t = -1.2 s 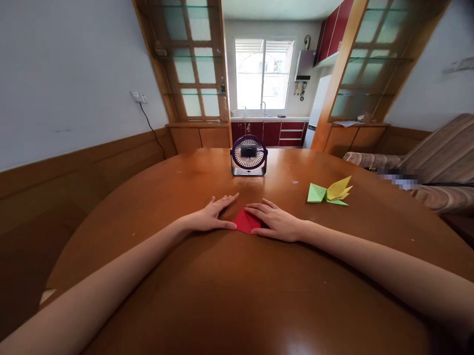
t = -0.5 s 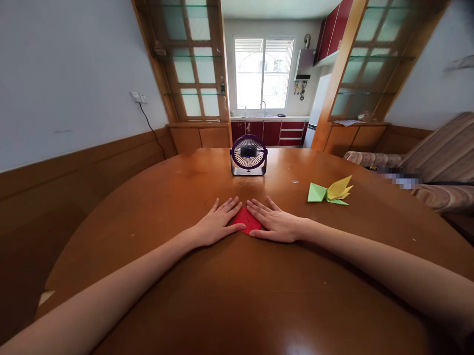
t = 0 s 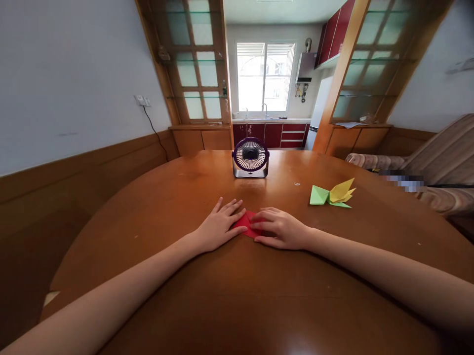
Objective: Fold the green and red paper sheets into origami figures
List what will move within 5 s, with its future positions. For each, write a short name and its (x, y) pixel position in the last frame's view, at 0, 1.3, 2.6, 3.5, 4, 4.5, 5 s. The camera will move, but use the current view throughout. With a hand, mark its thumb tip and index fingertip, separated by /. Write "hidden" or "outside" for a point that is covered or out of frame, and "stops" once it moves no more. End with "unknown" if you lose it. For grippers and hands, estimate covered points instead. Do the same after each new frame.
red paper sheet: (248, 223) (247, 223) (253, 213) (252, 208) (252, 207) (253, 212) (256, 211)
left hand: (246, 228)/(248, 212) (247, 227)/(243, 212) (245, 220)/(253, 217) (234, 206)/(237, 204) (233, 206)/(231, 191) (235, 208)/(233, 209) (259, 231)/(264, 209)
right hand: (256, 241)/(248, 228) (259, 234)/(255, 232) (263, 218)/(257, 217) (275, 208)/(270, 204) (276, 205)/(277, 204) (275, 208)/(273, 206) (275, 211)/(272, 208)

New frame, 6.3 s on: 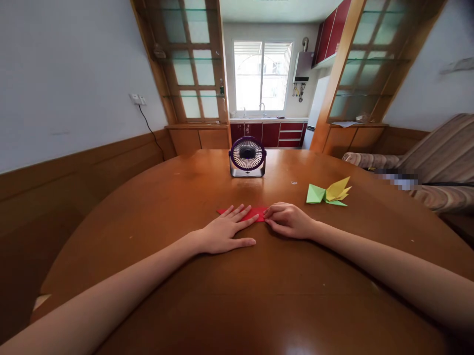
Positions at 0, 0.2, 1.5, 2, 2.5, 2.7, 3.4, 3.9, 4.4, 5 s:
red paper sheet: (253, 214) (252, 214) (248, 214) (248, 212) (249, 206) (251, 204) (256, 201) (257, 214) (260, 216) (252, 215)
left hand: (253, 244)/(259, 217) (254, 243)/(259, 216) (240, 225)/(242, 216) (246, 220)/(247, 211) (244, 214)/(243, 201) (243, 215)/(238, 191) (251, 231)/(264, 212) (249, 216)/(251, 210) (259, 216)/(252, 208) (250, 211)/(251, 206)
right hand: (269, 223)/(266, 229) (269, 223)/(267, 229) (264, 227)/(253, 217) (260, 222)/(254, 212) (261, 214)/(256, 207) (263, 211)/(257, 203) (265, 205)/(265, 194) (263, 210)/(263, 198) (260, 211)/(259, 200) (260, 215)/(261, 192)

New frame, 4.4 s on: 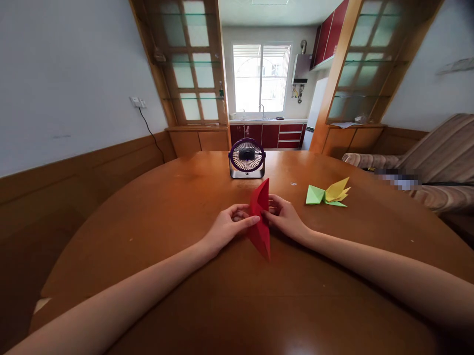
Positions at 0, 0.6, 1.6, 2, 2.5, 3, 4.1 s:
red paper sheet: (260, 217) (253, 217) (249, 219) (249, 217) (252, 221) (254, 222) (255, 218)
left hand: (259, 217)/(252, 209) (250, 212)/(251, 208) (248, 212)/(250, 203) (247, 212)/(249, 207) (254, 215)/(254, 210) (246, 207)/(252, 212) (245, 211)/(251, 211)
right hand: (260, 213)/(259, 201) (261, 216)/(261, 193) (262, 219)/(255, 203) (262, 212)/(266, 193) (254, 223)/(250, 209) (260, 222)/(256, 214) (261, 216)/(260, 208)

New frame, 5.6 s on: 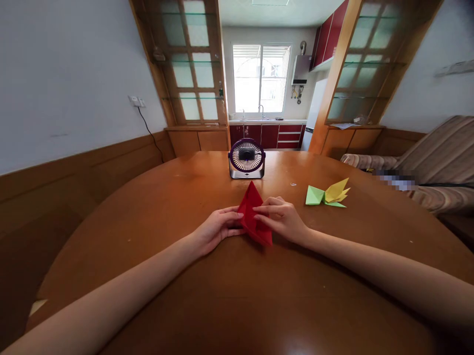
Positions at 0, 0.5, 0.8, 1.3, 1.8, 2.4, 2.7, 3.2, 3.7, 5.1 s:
red paper sheet: (253, 215) (252, 215) (253, 216) (272, 195) (292, 188) (296, 189) (297, 189) (299, 189) (299, 189) (303, 186)
left hand: (245, 217)/(250, 209) (244, 214)/(252, 208) (244, 212)/(253, 209) (241, 209)/(246, 205) (244, 215)/(247, 208) (244, 216)/(247, 209) (243, 215)/(247, 209) (237, 205)/(240, 200) (239, 224)/(242, 212) (244, 230)/(254, 230)
right hand: (256, 217)/(251, 212) (256, 215)/(252, 215) (257, 216)/(252, 217) (276, 193)/(270, 194) (294, 187)/(290, 188) (298, 186)/(295, 188) (298, 182)/(297, 185) (299, 163)/(295, 167) (258, 230)/(248, 217) (305, 200)/(298, 193)

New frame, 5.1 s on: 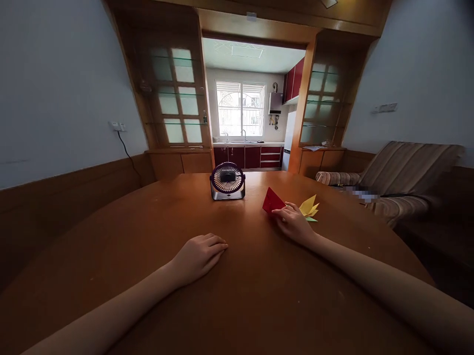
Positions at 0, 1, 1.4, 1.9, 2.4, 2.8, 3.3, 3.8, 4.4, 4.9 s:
red paper sheet: (273, 204) (221, 233) (224, 235) (224, 241) (214, 230) (214, 226) (222, 220) (225, 223) (232, 217) (236, 230)
left hand: (220, 253)/(230, 251) (221, 221)/(220, 219) (219, 222)/(222, 192) (218, 221)/(223, 210) (211, 203)/(202, 212) (210, 200)/(204, 208) (210, 225)/(218, 212) (216, 210)/(215, 213) (231, 230)/(227, 220) (229, 233)/(227, 226)
right hand: (277, 218)/(270, 211) (230, 220)/(236, 211) (230, 228)/(232, 222) (228, 229)/(225, 223) (222, 249)/(224, 223) (231, 246)/(229, 250) (239, 225)/(248, 221) (240, 219)/(242, 212) (233, 217)/(239, 216) (232, 222)/(233, 220)

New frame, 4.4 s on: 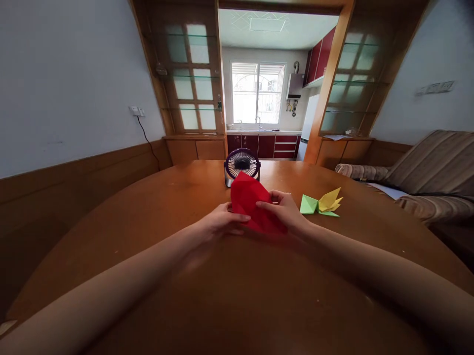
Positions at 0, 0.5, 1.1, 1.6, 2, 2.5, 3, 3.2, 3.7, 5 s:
red paper sheet: (253, 204) (258, 218) (250, 217) (259, 215) (257, 220) (258, 212) (233, 238) (235, 246) (203, 235) (168, 246)
green origami figure: (310, 205) (310, 205) (310, 205) (310, 205) (310, 205) (310, 205) (310, 205) (310, 205) (321, 206) (242, 218)
left hand: (253, 217)/(247, 206) (249, 220)/(247, 213) (248, 211)/(244, 203) (237, 213)/(237, 203) (254, 215)/(250, 205) (242, 200)/(238, 198) (205, 220)/(201, 192) (229, 227)/(231, 201) (218, 223)/(220, 207) (241, 209)/(241, 207)
right hand: (256, 204)/(260, 203) (254, 209)/(254, 207) (256, 211)/(256, 215) unknown

